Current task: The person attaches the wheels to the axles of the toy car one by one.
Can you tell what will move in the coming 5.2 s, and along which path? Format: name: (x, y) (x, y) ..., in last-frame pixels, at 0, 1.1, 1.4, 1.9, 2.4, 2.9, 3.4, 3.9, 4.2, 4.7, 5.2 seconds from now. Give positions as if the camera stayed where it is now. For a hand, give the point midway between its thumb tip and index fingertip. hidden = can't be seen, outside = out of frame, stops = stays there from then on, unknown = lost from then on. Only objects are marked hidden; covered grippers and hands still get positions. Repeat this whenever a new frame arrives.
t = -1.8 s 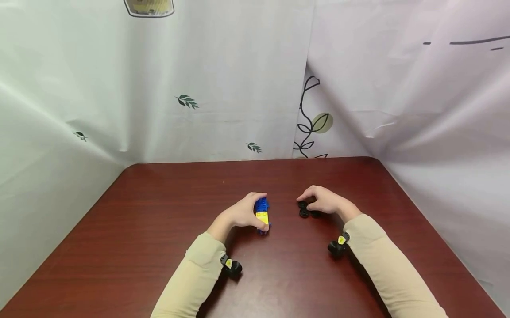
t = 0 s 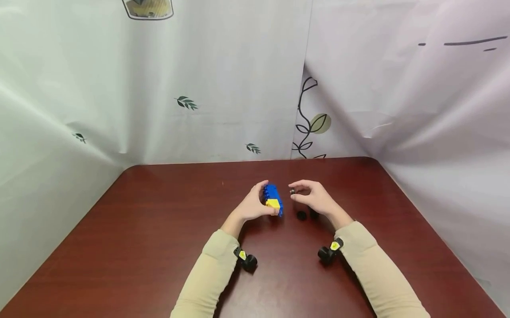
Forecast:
black toy wheel: (292, 191) (288, 195) (287, 196) (285, 199) (285, 201) stops
right hand: (288, 193) (283, 198) (283, 199) (281, 202) (281, 203) (280, 197) (279, 191) (280, 192) (282, 187) stops

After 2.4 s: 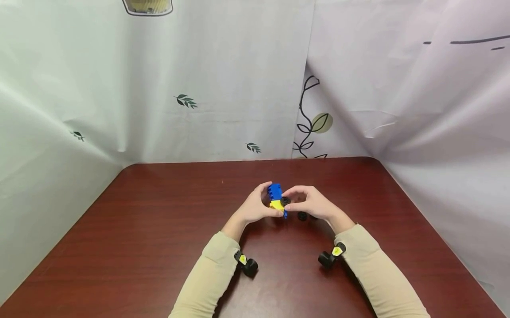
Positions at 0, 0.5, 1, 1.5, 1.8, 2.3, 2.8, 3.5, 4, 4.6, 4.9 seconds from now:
right hand: (281, 204) (280, 197) (279, 192) (281, 192) (282, 188) (283, 187) (283, 188) (283, 190) (289, 197) (296, 210) (297, 215)

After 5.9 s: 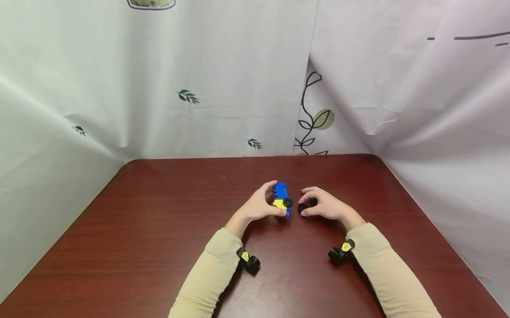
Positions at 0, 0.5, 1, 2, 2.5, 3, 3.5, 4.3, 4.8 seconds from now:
blue and yellow toy car: (281, 198) (282, 197) (283, 198) (286, 198) (286, 198) (287, 199) (288, 199) (292, 199) (293, 200)
black toy wheel: (288, 202) (288, 201) (289, 202) (291, 204) (292, 203) (293, 204) (295, 204) (299, 205) (300, 207)
black toy wheel: (302, 208) (302, 195) (299, 186) (298, 183) stops
left hand: (278, 197) (279, 196) (280, 196) (282, 197) (283, 196) (284, 197) (286, 197) stops
right hand: (298, 211) (297, 198) (294, 188) (294, 186) (294, 183) (293, 183) (288, 184) (290, 180) (290, 180)

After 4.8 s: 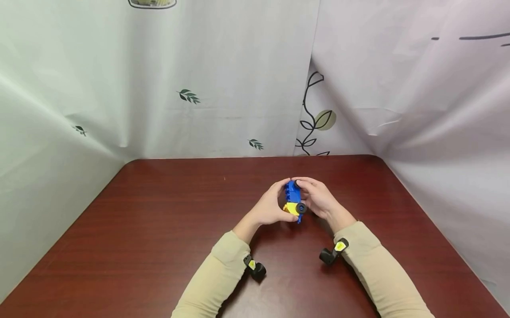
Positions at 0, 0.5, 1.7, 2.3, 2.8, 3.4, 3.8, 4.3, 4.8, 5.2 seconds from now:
blue and yellow toy car: (294, 201) (294, 201) (295, 198) (291, 192) (287, 190) (284, 190) (281, 189) (281, 192) (283, 197) (282, 198)
black toy wheel: (301, 208) (301, 208) (300, 209) (292, 209) (290, 205) (288, 203) hidden hidden hidden hidden
left hand: (291, 198) (291, 199) (292, 197) (285, 185) (278, 184) (278, 185) (274, 183) (277, 189) (277, 196) (278, 198)
right hand: (291, 181) (291, 182) (295, 182) (294, 180) (291, 182) (284, 188) (282, 189) (289, 189) (300, 189) (308, 194)

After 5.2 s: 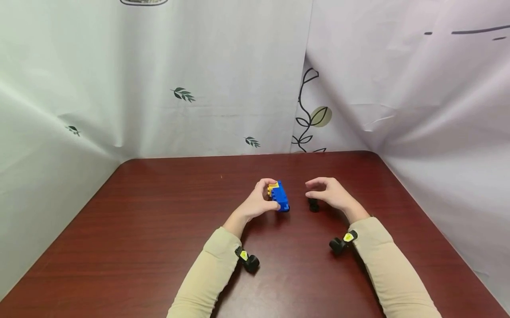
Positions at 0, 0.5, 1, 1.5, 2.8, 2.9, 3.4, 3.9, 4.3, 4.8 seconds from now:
blue and yellow toy car: (279, 195) (280, 196) (281, 196) (281, 196) (283, 196) (283, 196) (285, 196) (287, 197) stops
black toy wheel: (312, 201) (312, 201) hidden hidden (308, 185) (308, 184) (304, 181) (298, 182) (295, 180) (292, 182)
left hand: (274, 195) (276, 194) (276, 195) (276, 195) (278, 194) (278, 194) (280, 194) (283, 196) stops
right hand: (304, 190) (308, 195) (307, 198) (307, 200) (303, 187) (302, 185) (299, 183) (297, 184) (294, 183) (291, 182)

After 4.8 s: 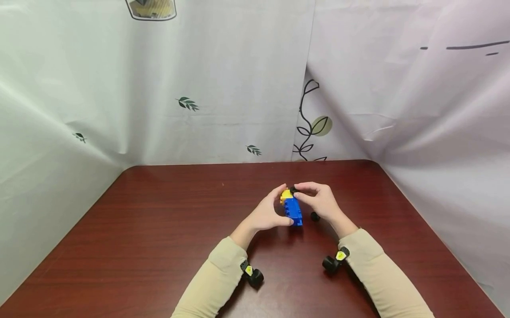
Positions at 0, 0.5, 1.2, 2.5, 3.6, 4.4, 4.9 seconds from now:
blue and yellow toy car: (292, 206) (295, 205) (295, 205) (291, 206) (285, 203) (282, 200) (281, 199)
black toy wheel: (293, 190) (296, 190) (298, 189) (293, 191) (286, 189) (284, 187) (282, 186)
black toy wheel: (316, 216) (316, 216) (316, 216) (316, 216) (315, 216) (309, 203) (304, 197)
left hand: (287, 203) (290, 203) (292, 204) (287, 204) (280, 201) (277, 199) (276, 198)
right hand: (292, 190) (293, 185) (294, 186) (300, 188) (311, 220) (304, 205) (299, 200)

